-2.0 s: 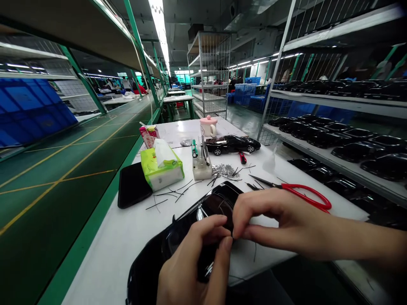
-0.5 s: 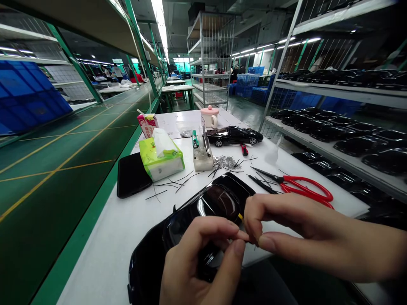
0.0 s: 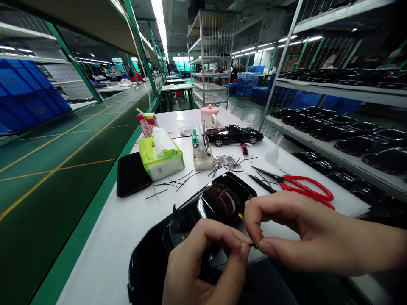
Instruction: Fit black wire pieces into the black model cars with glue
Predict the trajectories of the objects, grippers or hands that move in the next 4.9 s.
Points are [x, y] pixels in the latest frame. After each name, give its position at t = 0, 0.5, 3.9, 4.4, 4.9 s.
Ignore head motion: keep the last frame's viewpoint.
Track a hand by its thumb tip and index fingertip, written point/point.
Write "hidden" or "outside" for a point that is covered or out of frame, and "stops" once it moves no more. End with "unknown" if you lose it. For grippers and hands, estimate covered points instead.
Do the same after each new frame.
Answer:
right hand: [256, 254]/[256, 252] [256, 254]/[257, 254] [225, 234]/[228, 230] [222, 239]/[229, 238] [237, 236]/[236, 247]

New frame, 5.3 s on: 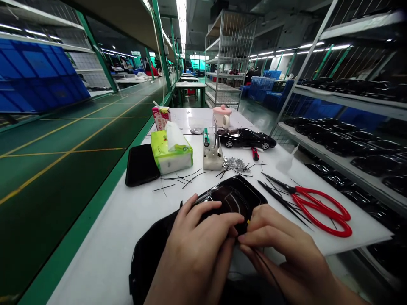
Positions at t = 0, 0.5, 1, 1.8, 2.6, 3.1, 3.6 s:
black model car body: [198, 229] [198, 229] [202, 228] [206, 226] [206, 226] [206, 227] [206, 224]
thin black wire piece: [258, 257] [259, 263] [257, 259] [248, 267] [242, 267] [233, 261] [249, 251]
left hand: [219, 237]/[243, 229] [222, 240]/[244, 237] [220, 236]/[235, 220] [202, 224]/[207, 206] [201, 229]/[207, 212] [214, 237]/[235, 227] [232, 247]/[252, 251]
right hand: [248, 245]/[240, 252] [247, 253]/[242, 258] [257, 247]/[248, 256] [235, 257]/[227, 255] [231, 263]/[221, 265] [238, 273]/[231, 284] [256, 247]/[242, 260]

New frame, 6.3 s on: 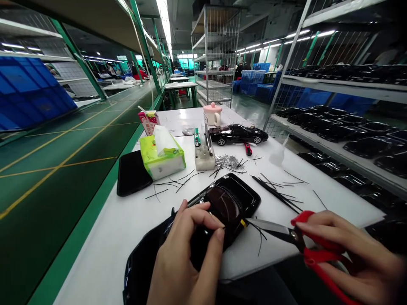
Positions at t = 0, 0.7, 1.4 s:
red-handled scissors: [308, 241] [290, 251] [288, 250]
right hand: [310, 257]/[299, 226] [297, 267]/[281, 238] [301, 266]/[283, 241]

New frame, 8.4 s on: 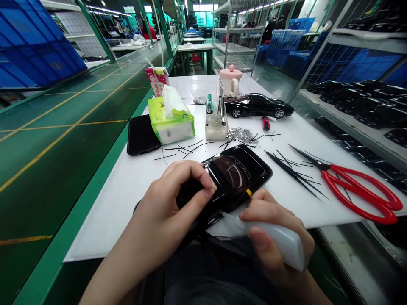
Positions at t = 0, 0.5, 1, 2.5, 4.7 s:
black model car body: [205, 191] [206, 190] [206, 190] [206, 190] [191, 190]
translucent white glue bottle: [270, 239] [272, 238] [273, 238] [273, 237] [317, 136]
black tweezers: [293, 174] [293, 174] [293, 174] [293, 174] [386, 186]
left hand: [206, 186]/[210, 193] [207, 184]/[210, 192] [206, 184]/[209, 192] [206, 185]/[209, 193] [224, 201]/[232, 210]
right hand: [246, 231]/[243, 233] [246, 231]/[244, 234] [246, 231]/[242, 233] [245, 229]/[242, 233] [297, 191]/[297, 170]

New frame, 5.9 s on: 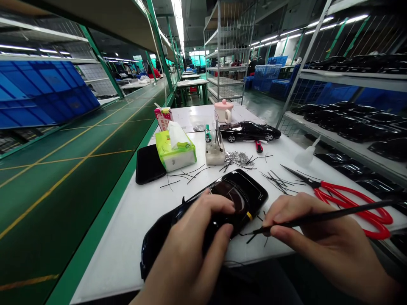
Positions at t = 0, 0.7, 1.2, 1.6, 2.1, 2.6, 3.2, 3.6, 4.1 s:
black model car body: [205, 218] [211, 220] [212, 220] stops
black tweezers: [324, 217] [281, 263] [281, 263] [281, 264] [280, 264] [279, 264] [281, 264] [282, 258] [282, 256]
left hand: [220, 225]/[232, 215] [185, 209]/[186, 197] [186, 207]/[187, 197] [186, 208]/[187, 196] [185, 208]/[186, 198] [186, 209]/[186, 197] [188, 208]/[188, 197] [188, 209]/[188, 199] [185, 211]/[188, 200]
right hand: [270, 231]/[276, 230] [244, 251]/[248, 259] [246, 248]/[249, 262] [243, 248]/[247, 260] [244, 250]/[247, 258] [246, 249]/[249, 255] [245, 249]/[247, 255] [244, 245]/[247, 255] [247, 247]/[249, 253]

